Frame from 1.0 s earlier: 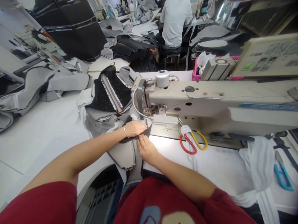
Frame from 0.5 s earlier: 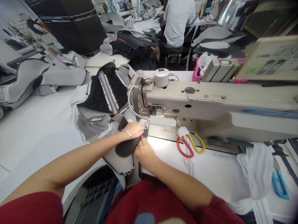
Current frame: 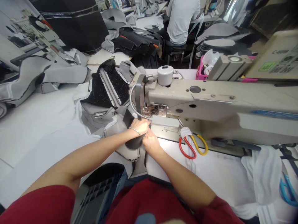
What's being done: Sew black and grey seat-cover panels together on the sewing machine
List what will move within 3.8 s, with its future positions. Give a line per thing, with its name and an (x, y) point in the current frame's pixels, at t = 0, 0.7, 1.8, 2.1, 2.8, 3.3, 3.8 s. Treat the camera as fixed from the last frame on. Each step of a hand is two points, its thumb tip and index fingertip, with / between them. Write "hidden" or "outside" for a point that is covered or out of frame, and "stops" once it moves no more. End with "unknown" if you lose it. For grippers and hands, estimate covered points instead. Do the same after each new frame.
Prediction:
black and grey seat cover: (111, 111) (110, 109) (111, 108) (112, 108) (108, 105) (109, 107) (109, 110)
left hand: (148, 124)/(147, 124) (148, 125)/(147, 124) (149, 125)/(149, 127) (149, 123)/(149, 124) (144, 128)/(142, 129) unknown
right hand: (143, 138)/(141, 136) (142, 136)/(141, 134) (139, 146)/(139, 142) (142, 140)/(142, 138) (143, 142)/(138, 136) unknown

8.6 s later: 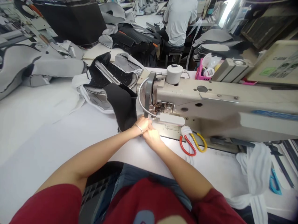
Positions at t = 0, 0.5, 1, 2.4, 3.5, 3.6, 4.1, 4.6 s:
right hand: (145, 132)/(144, 131) (148, 126)/(145, 123) (147, 126)/(148, 126) (147, 132)/(149, 130) (147, 137)/(145, 130) (147, 137)/(145, 129) (148, 134)/(147, 127) (149, 131)/(148, 125)

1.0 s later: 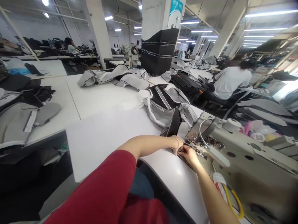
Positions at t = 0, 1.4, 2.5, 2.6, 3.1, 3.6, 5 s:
black and grey seat cover: (169, 110) (170, 113) (171, 116) (171, 116) (171, 114) (172, 114) (169, 114)
left hand: (176, 156)/(178, 148) (177, 159)/(172, 155) (179, 146)/(179, 150) (179, 146)/(179, 151) (183, 148)/(180, 149) stops
right hand: (181, 151)/(182, 152) (180, 156)/(181, 155) (178, 161)/(178, 153) (178, 160)/(178, 153) (180, 159)/(179, 152) (181, 157)/(181, 151) (177, 156)/(177, 154)

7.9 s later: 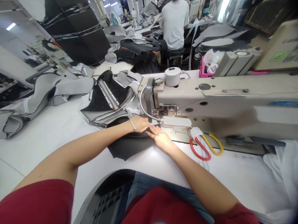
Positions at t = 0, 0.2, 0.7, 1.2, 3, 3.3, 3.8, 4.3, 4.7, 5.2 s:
black and grey seat cover: (118, 111) (117, 111) (116, 112) (117, 114) (98, 135) (92, 137) (90, 142) (92, 134) (98, 130) (100, 130)

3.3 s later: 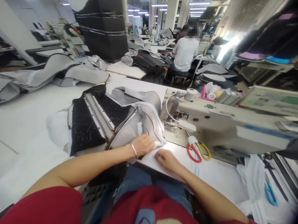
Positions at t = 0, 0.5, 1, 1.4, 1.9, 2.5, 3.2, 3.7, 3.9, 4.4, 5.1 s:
black and grey seat cover: (114, 123) (111, 127) (116, 120) (120, 119) (121, 119) (122, 115) (123, 116) (125, 117) (126, 118) (127, 116) (128, 115)
left hand: (152, 144)/(154, 143) (149, 154)/(154, 151) unknown
right hand: (157, 154)/(155, 157) (151, 137)/(147, 129) (160, 137)/(157, 132) (149, 152)/(147, 146) (151, 151)/(148, 147) (156, 141)/(154, 140) (153, 143)/(150, 141) (153, 145)/(152, 144) (156, 141)/(154, 141) (157, 139)/(155, 138) (153, 148)/(152, 141)

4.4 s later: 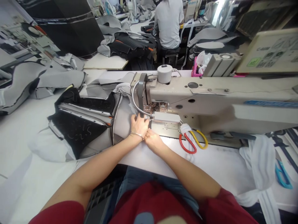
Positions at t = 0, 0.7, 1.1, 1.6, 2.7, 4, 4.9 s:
black and grey seat cover: (100, 118) (102, 117) (101, 118) (99, 117) (104, 118) (99, 117) (42, 131)
left hand: (147, 122)/(149, 122) (147, 124)/(147, 126) (148, 125)/(149, 126) (146, 124)/(146, 122) (150, 125)/(149, 126) (150, 124)/(150, 127) (76, 124)/(84, 123)
right hand: (144, 136)/(142, 134) (141, 146)/(140, 138) (137, 151)/(138, 135) (135, 145)/(133, 134) (136, 140)/(135, 135) (137, 139)/(135, 130) (157, 140)/(152, 132)

